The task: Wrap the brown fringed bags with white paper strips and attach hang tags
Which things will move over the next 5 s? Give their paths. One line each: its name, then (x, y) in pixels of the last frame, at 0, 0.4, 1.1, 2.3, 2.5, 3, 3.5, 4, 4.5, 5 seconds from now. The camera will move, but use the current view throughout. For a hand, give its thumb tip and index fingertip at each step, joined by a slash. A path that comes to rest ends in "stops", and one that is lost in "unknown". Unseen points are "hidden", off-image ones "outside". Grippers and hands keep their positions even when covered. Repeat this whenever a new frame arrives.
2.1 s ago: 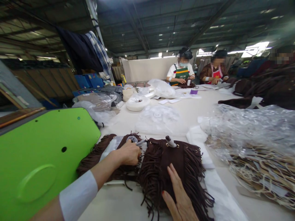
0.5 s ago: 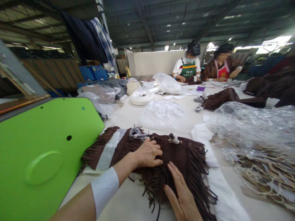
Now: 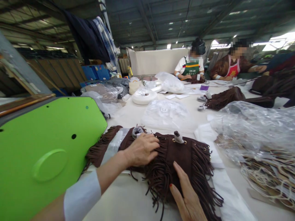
left hand: (156, 154)/(157, 149) (158, 183)/(148, 171) (153, 198)/(149, 183) (155, 190)/(155, 177) (157, 195)/(157, 174) (137, 166)/(136, 169) (167, 198)/(159, 173) (145, 172)/(149, 170) (144, 172)/(150, 170) (149, 170)/(152, 173)
right hand: (173, 184)/(174, 165) (174, 184)/(177, 163) (174, 183)/(176, 163) (171, 184)/(172, 165) (170, 184)/(171, 165) (171, 186)/(170, 166) (172, 195)/(164, 176) (173, 192)/(164, 178) (175, 192)/(164, 175) (174, 193)/(165, 174)

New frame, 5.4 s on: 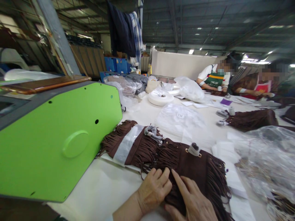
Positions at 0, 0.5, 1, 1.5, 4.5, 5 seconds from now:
brown fringed bag: (190, 174) (188, 172) (185, 176) (186, 176) hidden (197, 190)
left hand: (169, 187)/(169, 181) (163, 187)/(165, 182) (146, 180)/(158, 171) (149, 190)/(159, 176) unknown
right hand: (171, 203)/(173, 173) (166, 202)/(168, 174) (165, 209)/(168, 176) (162, 209)/(165, 176) unknown

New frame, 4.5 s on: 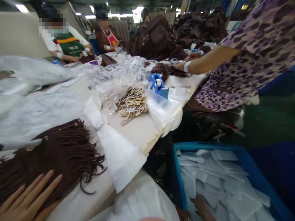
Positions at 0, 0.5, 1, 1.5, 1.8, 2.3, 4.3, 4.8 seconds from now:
brown fringed bag: hidden (46, 169) (47, 167) (33, 173) (23, 177) (32, 171) (43, 151) (43, 157)
white foam pad: hidden hidden (99, 189) outside (22, 214) (22, 214) hidden hidden
white paper strip: hidden hidden (72, 218) (72, 218) (72, 218) (72, 218) (11, 116) (35, 154)

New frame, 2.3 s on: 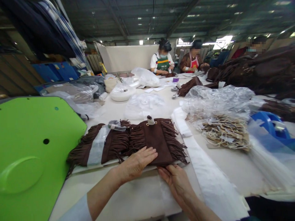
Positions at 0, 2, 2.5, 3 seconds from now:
brown fringed bag: (156, 143) (153, 131) (153, 136) (153, 140)
white paper strip: (168, 195) (147, 103) (149, 130) (152, 137)
left hand: (141, 165)/(157, 156) (132, 129)/(133, 123) unknown
right hand: (164, 164)/(166, 164) (143, 95)/(144, 99) (151, 132)/(154, 137) (157, 147)/(155, 151)

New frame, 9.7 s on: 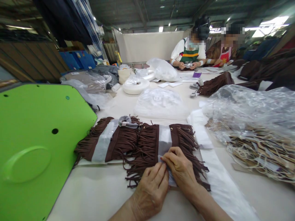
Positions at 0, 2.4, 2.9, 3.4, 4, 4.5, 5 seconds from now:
piece of clear tape: hidden hidden outside (267, 188) (162, 157) stops
right hand: (164, 156)/(163, 162) outside outside (194, 177)/(201, 189) (166, 154)/(167, 157) (166, 151)/(166, 141) (171, 169)/(161, 163)

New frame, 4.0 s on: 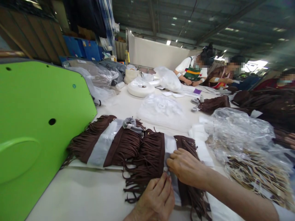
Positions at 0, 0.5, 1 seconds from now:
right hand: (171, 166)/(171, 169) (170, 162)/(171, 152) (178, 185)/(167, 176)

